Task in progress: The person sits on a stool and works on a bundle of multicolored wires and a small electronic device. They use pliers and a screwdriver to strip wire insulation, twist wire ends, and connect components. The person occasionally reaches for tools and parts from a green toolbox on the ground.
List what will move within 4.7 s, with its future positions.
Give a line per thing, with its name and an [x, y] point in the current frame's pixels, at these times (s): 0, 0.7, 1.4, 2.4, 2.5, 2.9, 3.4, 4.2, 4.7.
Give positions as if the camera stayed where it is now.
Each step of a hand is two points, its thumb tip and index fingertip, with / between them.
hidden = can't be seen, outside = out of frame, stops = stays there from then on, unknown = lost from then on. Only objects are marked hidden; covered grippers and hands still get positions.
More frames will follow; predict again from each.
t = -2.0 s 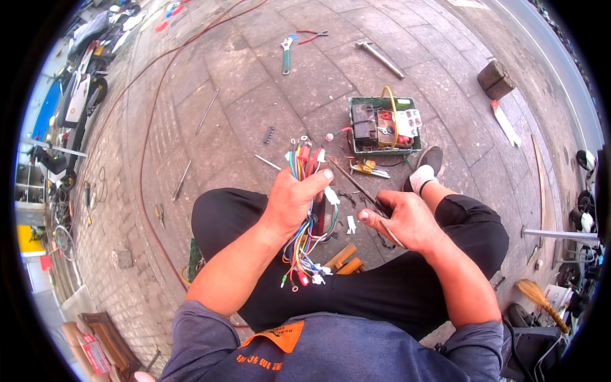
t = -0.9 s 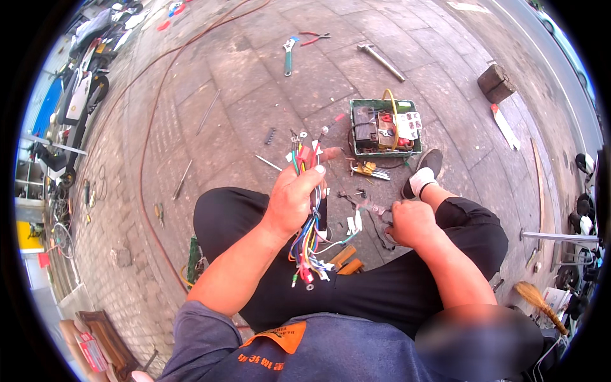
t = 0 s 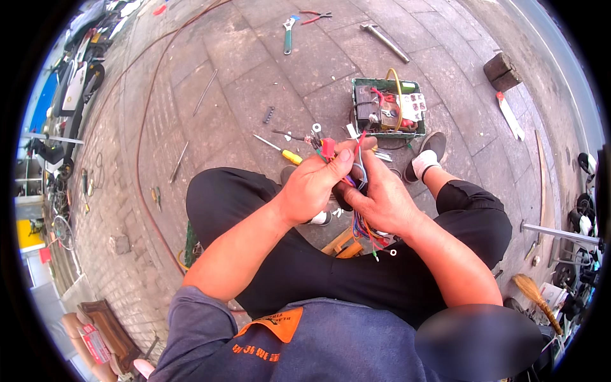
black controller box with multicolored wire bundle: [351, 186] [353, 186] [361, 203] [363, 187] [356, 184] [345, 178] [341, 175] [337, 169] [354, 177]
long dark-handled screwdriver: [179, 162] [179, 162] [179, 162] [179, 162] [179, 162] [179, 162] [184, 166] [205, 174] [313, 212]
left hand: [348, 152]/[371, 144] [331, 148]/[345, 144] [356, 166]/[364, 160] [204, 146]/[205, 149] [210, 172]/[204, 179] [201, 154]/[189, 151] [201, 158]/[196, 152] [213, 136]/[220, 142] [329, 129]/[340, 126]
right hand: [347, 189]/[354, 156] [366, 185]/[351, 175] [361, 199]/[352, 192] [374, 178]/[375, 188] [370, 185]/[369, 190] [358, 196]/[363, 199] [342, 195]/[350, 198] [334, 159]/[338, 172] [349, 154]/[344, 168]

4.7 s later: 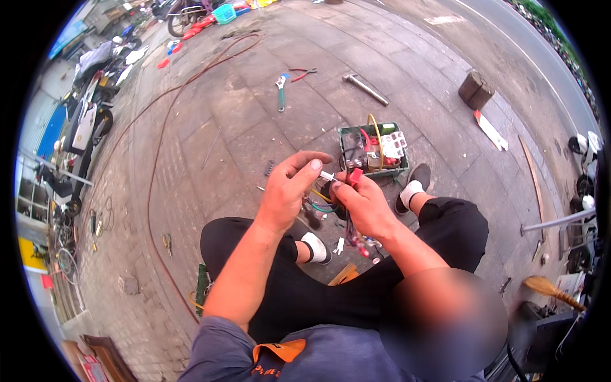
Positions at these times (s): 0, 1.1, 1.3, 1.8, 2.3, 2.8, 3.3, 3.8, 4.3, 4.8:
black controller box with multicolored wire bundle: [342, 202] [335, 204] [335, 204] [332, 207] [327, 210] [329, 211] [335, 208] [341, 206] stops
long dark-handled screwdriver: [305, 212] [335, 180] [322, 210] [328, 224] [353, 194] stops
left hand: [317, 166]/[327, 163] [324, 170]/[321, 175] [322, 175]/[322, 180] [321, 175]/[323, 180] [316, 173]/[321, 180] [320, 176]/[327, 179] stops
right hand: [336, 184]/[334, 197] [344, 190]/[352, 181] [321, 228]/[335, 216] [330, 237]/[337, 228] [368, 204]/[372, 195] [371, 200]/[372, 195] [370, 200]/[371, 192] [371, 200]/[364, 207] [371, 201]/[371, 195] [368, 204]/[369, 198]

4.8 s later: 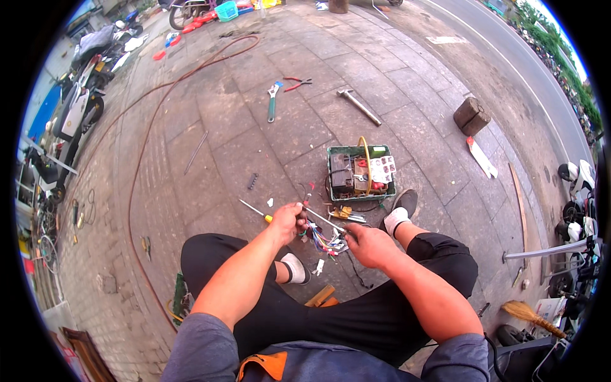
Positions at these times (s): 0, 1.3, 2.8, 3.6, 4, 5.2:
right hand: [348, 237]/[349, 229] [350, 236]/[348, 226] [347, 233]/[345, 224] [351, 240]/[349, 228] [348, 237]/[351, 241] [342, 240]/[352, 244]

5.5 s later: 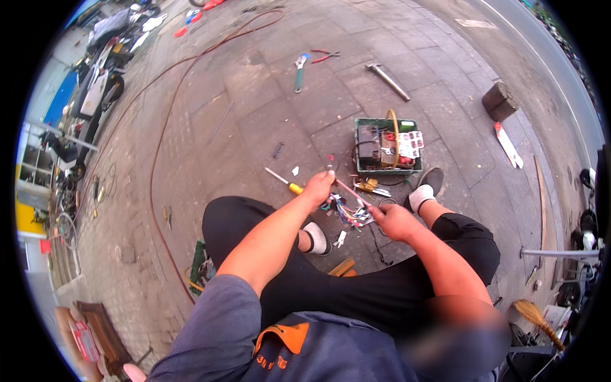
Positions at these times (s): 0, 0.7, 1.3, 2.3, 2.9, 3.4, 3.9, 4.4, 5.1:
black controller box with multicolored wire bundle: [346, 207] [355, 203] [351, 202] [355, 196] [351, 216] [372, 194] [369, 189] [380, 188] [377, 177]
long dark-handled screwdriver: [359, 198] [389, 187] [390, 167] [368, 194] [377, 193] [369, 197] [393, 196] [401, 193] [380, 193]
red-handled pliers: [325, 55] [325, 55] [325, 55] [325, 55] [325, 55] [325, 55] hidden hidden [327, 97]
left hand: [332, 171]/[335, 182] [353, 165]/[353, 180] [339, 171]/[339, 176] [303, 212]/[299, 179] [255, 250]/[255, 250] [275, 111]/[267, 113] [325, 86]/[311, 78] [327, 68]/[313, 57] [327, 103]/[329, 102]
right hand: [371, 207]/[379, 216] [399, 201]/[402, 203] [385, 183]/[386, 183] [364, 208]/[367, 206] [374, 215]/[375, 211] [375, 217]/[376, 212] [381, 204]/[379, 207] [390, 199]/[390, 201] [379, 195]/[379, 197]

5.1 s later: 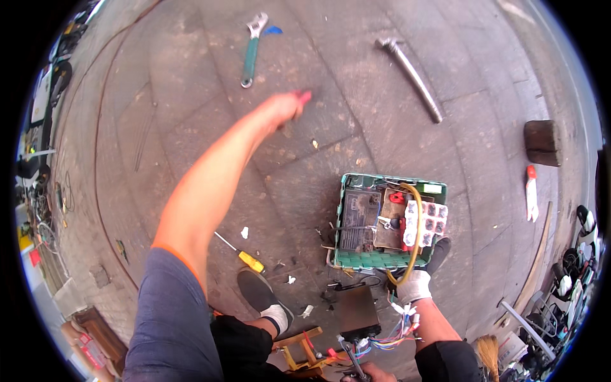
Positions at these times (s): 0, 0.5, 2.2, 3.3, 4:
black controller box with multicolored wire bundle: [360, 317] [312, 355] [304, 329] [297, 330] [299, 336]
long dark-handled screwdriver: [353, 361] [311, 342] [338, 296] [324, 293] [335, 354]
red-handled pliers: [300, 100] hidden [263, 355] [283, 346] [277, 350]
left hand: [300, 112]/[304, 107] outside [273, 338]/[275, 329] [282, 342]/[284, 331] [291, 344]/[295, 333]
right hand: [350, 372]/[350, 365] [304, 361]/[312, 350] [312, 309]/[313, 308] [305, 313]/[311, 309] [354, 376]/[364, 356]

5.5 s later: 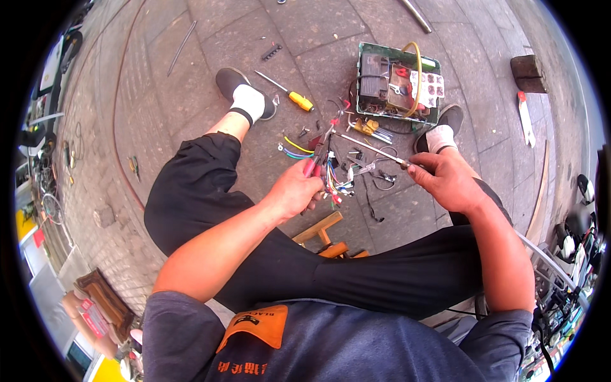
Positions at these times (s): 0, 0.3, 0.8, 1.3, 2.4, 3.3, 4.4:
black controller box with multicolored wire bundle: [329, 167] [329, 168] [323, 171] [318, 172] [325, 171] [330, 172] [340, 168]
long dark-handled screwdriver: [387, 155] [389, 155] [381, 158] [385, 155] [376, 155] [369, 150] [371, 128]
red-handled pliers: [316, 162] [317, 161] [316, 162] [318, 170] [324, 164] [329, 162] [321, 162]
left hand: [321, 184]/[323, 175] [322, 184]/[324, 175] [320, 186]/[319, 176] [328, 187]/[321, 186] [330, 182]/[324, 178] [333, 185]/[325, 170] [322, 175]/[327, 165]
right hand: [411, 169]/[414, 163] [416, 167]/[416, 164] [397, 174]/[408, 184] [402, 170]/[419, 165] [387, 165]/[388, 169] [370, 162]/[378, 161] [347, 136]/[349, 136]

